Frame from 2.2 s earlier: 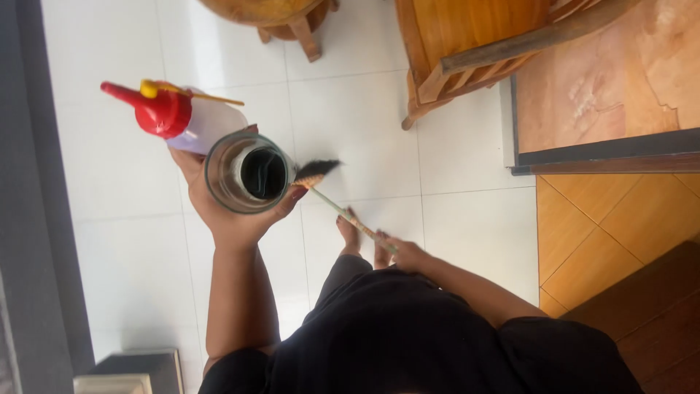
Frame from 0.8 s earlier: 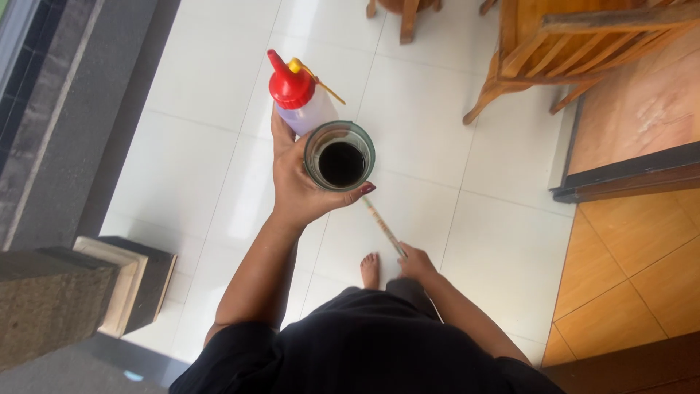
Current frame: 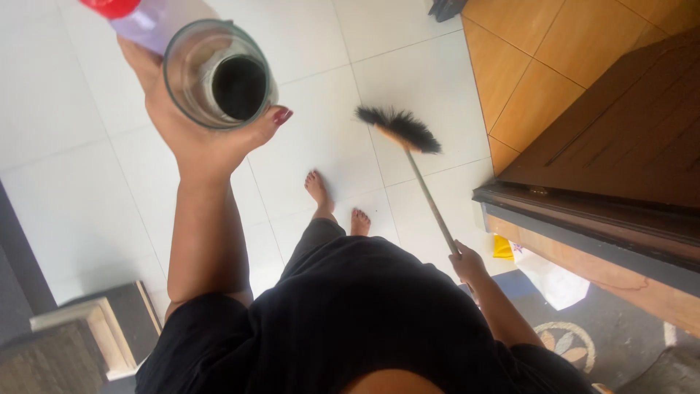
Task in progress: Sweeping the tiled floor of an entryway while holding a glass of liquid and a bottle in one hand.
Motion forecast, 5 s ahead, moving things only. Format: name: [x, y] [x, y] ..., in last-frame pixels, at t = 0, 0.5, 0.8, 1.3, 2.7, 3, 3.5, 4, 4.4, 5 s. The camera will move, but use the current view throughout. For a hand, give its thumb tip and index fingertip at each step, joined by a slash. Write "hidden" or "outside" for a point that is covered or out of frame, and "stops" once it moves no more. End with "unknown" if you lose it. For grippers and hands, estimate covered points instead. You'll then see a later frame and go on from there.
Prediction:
broom with black bristles: [417, 173] [418, 109] [294, 206] [229, 167] [218, 197] [226, 233] outside [149, 326] [153, 389] outside
drinking glass of dark liquid: [221, 76] [149, 182] [89, 243] outside outside outside outside outside outside outside
squeeze bottle with red cap: [151, 16] [66, 154] outside outside outside outside outside outside outside outside
left hand: [279, 121]/[224, 52] [222, 201]/[156, 157] [154, 243]/[91, 212] [0, 369]/outside outside outside outside outside outside outside
right hand: [455, 263]/[461, 245] [422, 186]/[427, 176] [349, 248]/[343, 230] [300, 219]/[295, 203] [287, 217]/[286, 206] [266, 246]/[270, 242] outside [213, 336]/[207, 320] [193, 381]/[195, 376] outside

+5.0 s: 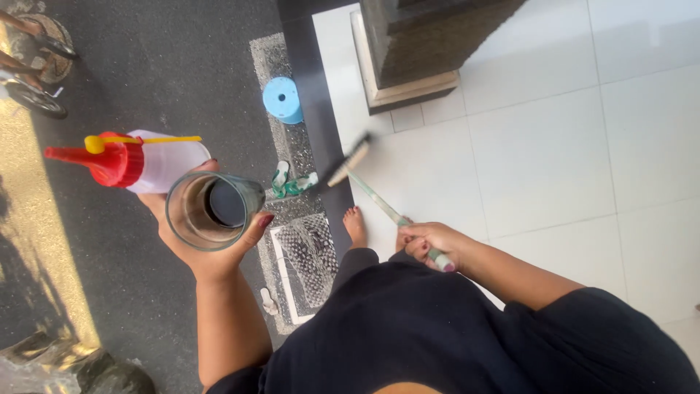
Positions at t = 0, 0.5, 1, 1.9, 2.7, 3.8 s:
broom with black bristles: [370, 194] [300, 69] [353, 173] [502, 281] [498, 340] outside
drinking glass of dark liquid: [213, 209] [142, 184] [277, 114] outside outside outside
squeeze bottle with red cap: [150, 161] [79, 137] [247, 31] outside outside outside
left hand: [270, 216]/[214, 176] [195, 188]/[144, 151] [325, 148]/[290, 84] outside outside outside
right hand: [400, 222]/[398, 230] [318, 132]/[318, 136] [391, 219]/[387, 221] [443, 309]/[433, 307] [423, 327]/[416, 321] outside

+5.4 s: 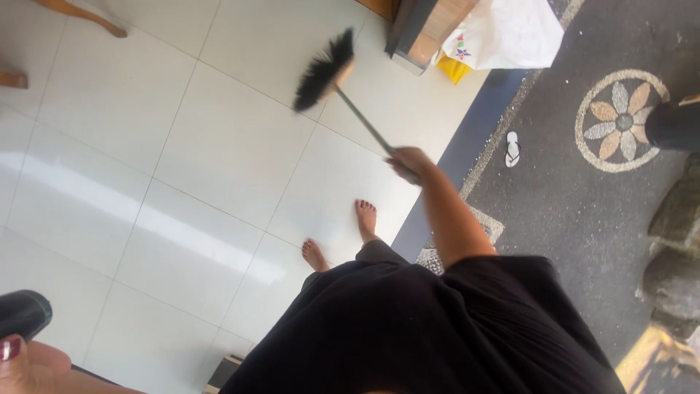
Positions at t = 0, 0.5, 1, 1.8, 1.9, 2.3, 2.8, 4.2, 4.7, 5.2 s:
broom with black bristles: [353, 108] [560, 151] [419, 163] [279, 171] [243, 161] [254, 50] [155, 3] outside outside outside
drinking glass of dark liquid: [20, 315] hidden hidden outside outside outside outside outside outside outside
right hand: [394, 153]/[390, 161] [512, 206]/[512, 209] [458, 224]/[453, 219] [307, 209]/[312, 207] [281, 203]/[285, 195] [301, 143]/[307, 121] [207, 69]/[213, 64] [11, 123]/[24, 110] outside outside

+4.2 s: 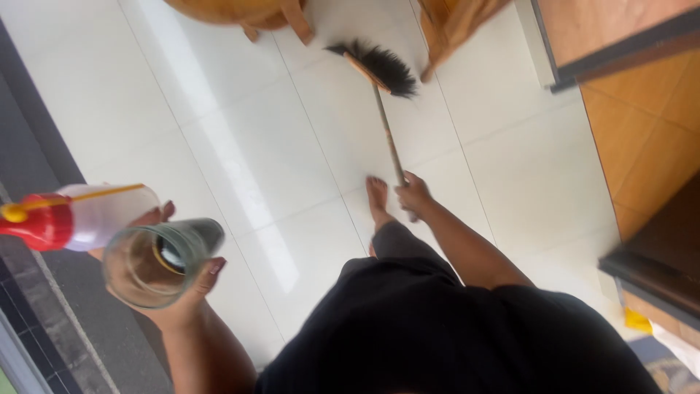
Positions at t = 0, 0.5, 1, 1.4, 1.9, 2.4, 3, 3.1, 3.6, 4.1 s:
broom with black bristles: [384, 118] [408, 50] [346, 71] [393, 62] [271, 166] [417, 157] [270, 203] [287, 198] [419, 193] [264, 180]
drinking glass of dark liquid: [161, 260] [102, 140] [54, 100] outside outside [22, 235] [51, 215] [37, 223] [30, 208] [30, 194]
squeeze bottle with red cap: [87, 216] [28, 97] outside outside outside outside outside outside outside outside
left hand: [218, 257]/[132, 226] [155, 134]/[63, 105] [110, 106]/[22, 65] [38, 116]/outside [36, 191]/outside [86, 243]/outside [103, 223]/[25, 173] [95, 231]/[31, 187] [84, 215]/outside [84, 203]/outside
right hand: [398, 192]/[403, 177] [373, 74]/[386, 71] [358, 155]/[371, 137] [372, 142]/[388, 131] [324, 236]/[323, 212] [394, 219]/[407, 212] [343, 261]/[344, 240] [356, 280]/[357, 259] [403, 251]/[410, 255] [325, 248]/[323, 233]

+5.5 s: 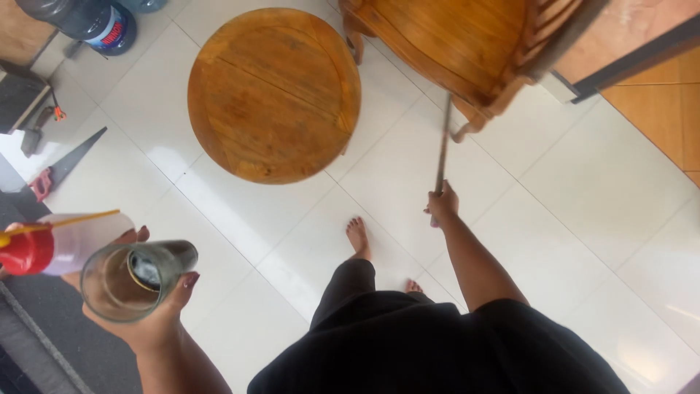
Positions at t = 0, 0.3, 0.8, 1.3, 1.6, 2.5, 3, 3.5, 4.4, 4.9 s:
broom with black bristles: [446, 123] [452, 142] [438, 153] [468, 142] [439, 163] [478, 192] [335, 165] [348, 175] [409, 152] [459, 164]
drinking glass of dark liquid: [135, 277] [126, 333] [146, 306] [124, 251] [128, 257] [210, 262] [189, 299] [209, 320] [145, 279] [109, 313]
squeeze bottle with red cap: [66, 242] [52, 300] [74, 267] [77, 202] [76, 206] [145, 219] [119, 264] [141, 288] [86, 231] [44, 254]
left hand: [188, 274]/[114, 247] [182, 314]/[73, 298] [200, 300]/[92, 283] [187, 254]/[71, 232] [196, 258]/[96, 220] [266, 267]/[201, 225] [253, 301]/[192, 268] [268, 307]/[206, 280] [205, 292]/[158, 246] [173, 314]/[102, 261]
right hand: [429, 193]/[438, 181] [425, 177]/[432, 171] [458, 249]/[466, 227] [477, 233]/[485, 223] [454, 240]/[461, 226] [480, 236]/[485, 240] [363, 202]/[364, 206] [355, 192]/[361, 196] [392, 179]/[393, 186] [419, 202]/[425, 203]

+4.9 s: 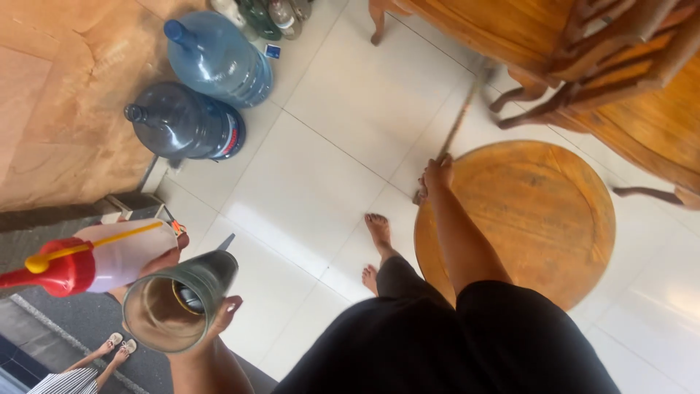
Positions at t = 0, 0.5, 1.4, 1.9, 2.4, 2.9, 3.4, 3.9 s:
broom with black bristles: [465, 106] [472, 95] [440, 104] [410, 68] [409, 123] [479, 45] [442, 130] [466, 97]
drinking glass of dark liquid: [178, 302] [221, 350] [249, 283] [255, 306] [275, 309] [267, 327] [243, 312] [210, 307]
squeeze bottle with red cap: [104, 257] [150, 310] [190, 238] [193, 278] [214, 288] [201, 299] [173, 287] [132, 282]
left hand: [236, 293]/[158, 256] [272, 329]/[195, 305] [300, 271]/[244, 234] [306, 288]/[243, 266] [320, 287]/[261, 273] [316, 303]/[241, 284] [297, 294]/[223, 272] [263, 291]/[188, 267]
right hand: [429, 153]/[435, 153] [439, 134]/[456, 125] [460, 183]/[467, 155] [419, 144]/[423, 126] [478, 197]/[477, 176] [488, 110]/[490, 104] [461, 214]/[470, 194] [459, 180]/[464, 170]

